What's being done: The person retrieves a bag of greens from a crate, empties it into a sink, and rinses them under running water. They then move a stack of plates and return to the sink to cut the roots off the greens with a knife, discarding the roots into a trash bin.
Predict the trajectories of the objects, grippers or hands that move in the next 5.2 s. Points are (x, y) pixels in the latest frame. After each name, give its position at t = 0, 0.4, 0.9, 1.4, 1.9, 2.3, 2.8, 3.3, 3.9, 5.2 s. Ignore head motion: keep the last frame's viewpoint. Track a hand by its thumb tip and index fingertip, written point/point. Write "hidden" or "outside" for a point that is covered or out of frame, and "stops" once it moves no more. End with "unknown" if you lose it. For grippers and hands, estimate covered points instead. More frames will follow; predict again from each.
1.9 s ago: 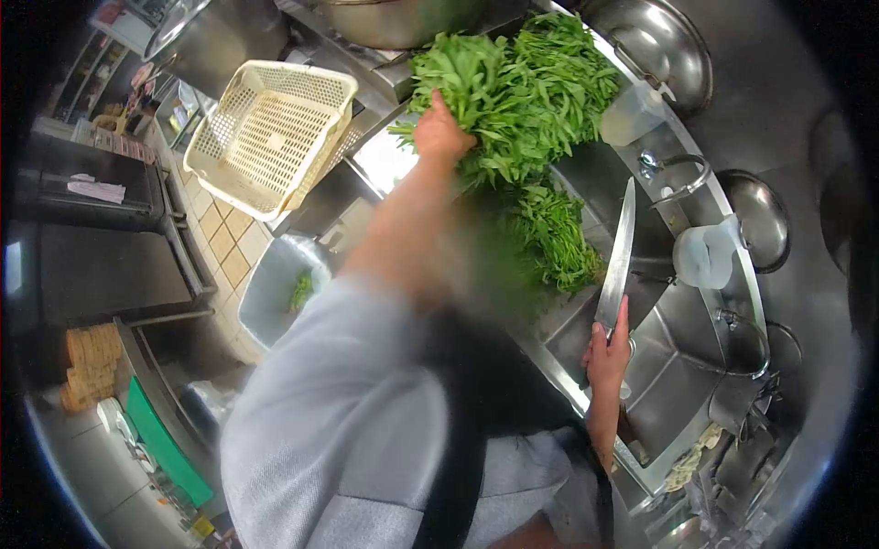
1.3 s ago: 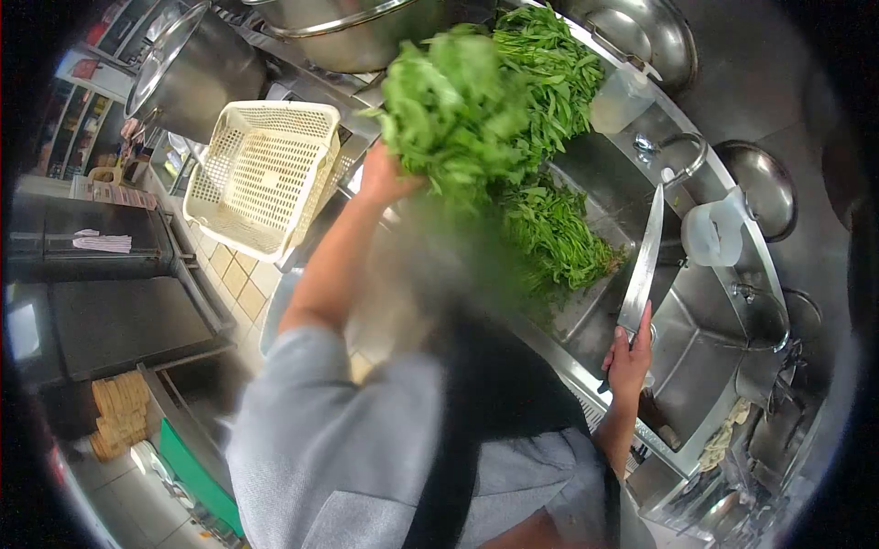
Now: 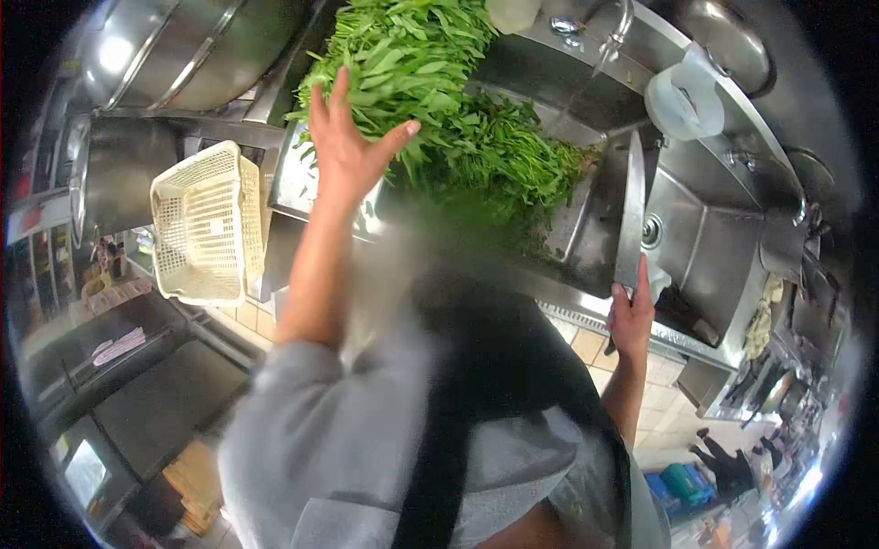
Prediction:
large kitchen knife: (629, 240) (657, 248) (643, 240) (652, 260) (657, 274) (660, 270) (659, 295) (674, 254) (646, 203) (517, 177)
trimmed bunch of leafy greens: (398, 75) (393, 49) stops
bunch of water spinach: (515, 158) (515, 158) (515, 158) (515, 158) (510, 154) (521, 156) (510, 159) (552, 148) (438, 158) (327, 168)
left hand: (414, 129)/(338, 64) (438, 47)/(350, 47) (415, 52)/(337, 43) (510, 175)/(518, 132) (490, 190)/(505, 175) (534, 189)/(525, 162) (545, 163)/(555, 128) (580, 121)/(528, 71) (349, 143)/(349, 130) (350, 237)/(320, 223)
right hand: (619, 286)/(641, 252) (647, 287)/(666, 257) (635, 283)/(654, 251) (639, 301)/(660, 272) (643, 315)/(664, 289) (648, 308)/(668, 282) (643, 333)/(665, 308) (663, 296)/(682, 267) (643, 251)/(659, 210) (546, 246)/(551, 180)

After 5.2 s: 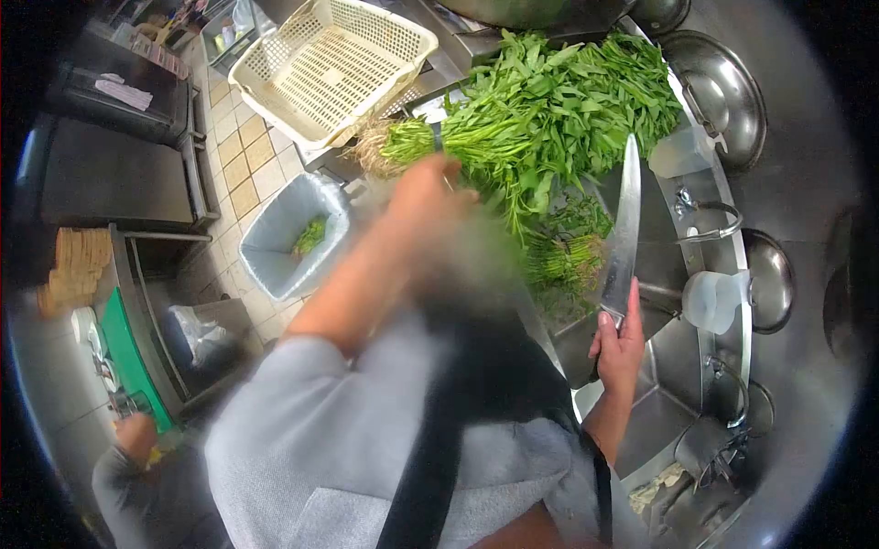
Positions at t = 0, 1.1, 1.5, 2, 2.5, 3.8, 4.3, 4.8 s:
large kitchen knife: (621, 258) (583, 236) (558, 217) (517, 176) (515, 170) (492, 164) (493, 173) (603, 238)
bunch of water spinach: (501, 137) (501, 137) (490, 125) (490, 123) (488, 122) (490, 123) (522, 121) (522, 121)
clump of stem ends with roots: hidden hidden hidden hidden hidden hidden (331, 192) (303, 234)
left hand: (476, 192)/(453, 160) (518, 141)/(506, 62) (454, 169)/(433, 111) (448, 151)/(434, 120) (447, 151)/(434, 120) (446, 151)/(435, 119) (344, 214)/(322, 179) (507, 133)/(524, 81)
right hand: (605, 313)/(636, 277) (573, 291)/(600, 251) (565, 268)/(581, 225) (541, 217)/(533, 168) (540, 208)/(530, 158) (506, 202)/(497, 161) (508, 209)/(503, 166) (590, 280)/(619, 243)

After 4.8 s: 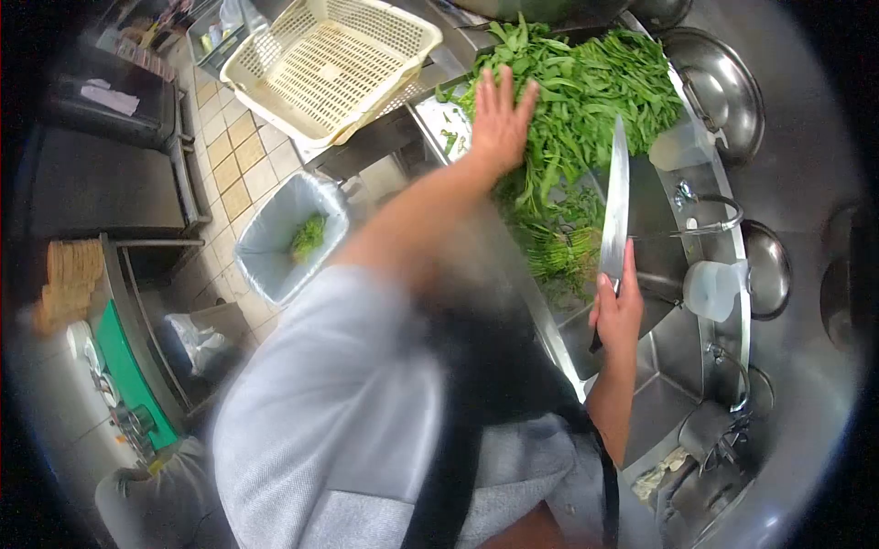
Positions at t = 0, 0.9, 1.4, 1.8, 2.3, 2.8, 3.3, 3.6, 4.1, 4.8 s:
large kitchen knife: (614, 233) (615, 282) (547, 223) (529, 210) (610, 179) (604, 300) (611, 351) (625, 345) (623, 382) (620, 376)
bunch of water spinach: (538, 124) (510, 88) (514, 96) (490, 96) (583, 63) (595, 98) (590, 105) stops
left hand: (513, 129)/(533, 77) (483, 89)/(484, 76) (477, 105)/(481, 90) (461, 117)/(470, 109) (546, 26)/(553, 21) (587, 39)/(637, 50) (605, 57)/(645, 24) (670, 223)/(665, 216) (572, 235)/(575, 217) (623, 233)/(618, 229)
right hand: (603, 275)/(630, 238) (605, 316)/(629, 290) (546, 243)/(557, 209) (525, 219)/(533, 190) (610, 193)/(622, 164) (593, 340)/(614, 312) (596, 375)/(618, 359) (611, 372)/(631, 353) (606, 408)/(625, 393) (604, 404)/(623, 388)

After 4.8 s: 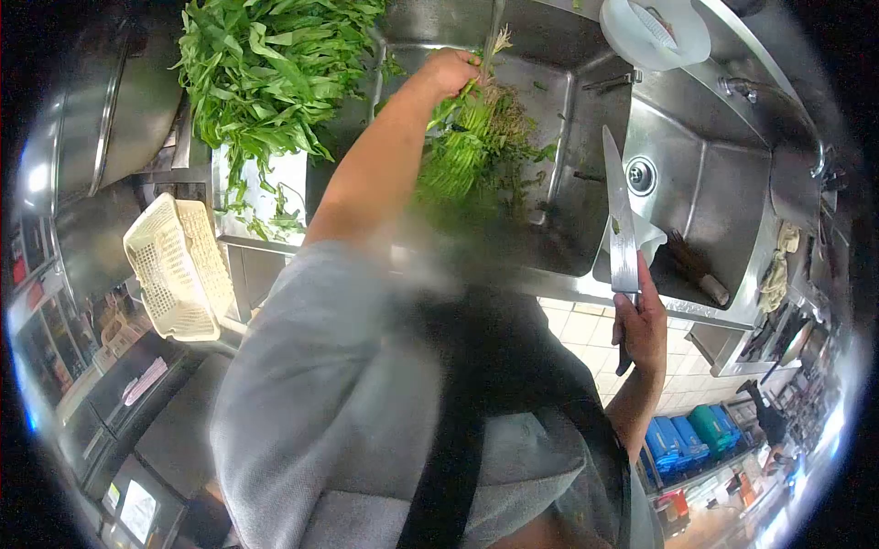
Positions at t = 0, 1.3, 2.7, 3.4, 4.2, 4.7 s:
large kitchen knife: (622, 244) (637, 211) (272, 271) (297, 247) (258, 257) (254, 246)
banded bunch of water spinach with roots: (464, 162) (427, 124) (255, 254) (234, 315) (226, 262) (241, 238)
left hand: (483, 73)/(477, 72) (403, 118)/(363, 61) (229, 287)/(223, 267) (256, 349)/(250, 329) (247, 280)/(226, 263) (252, 254)/(239, 244)
right hand: (621, 298)/(638, 254) (639, 270)/(654, 218) (330, 308)/(287, 258) (336, 259)/(292, 229) (307, 268)/(252, 247) (309, 250)/(254, 238)

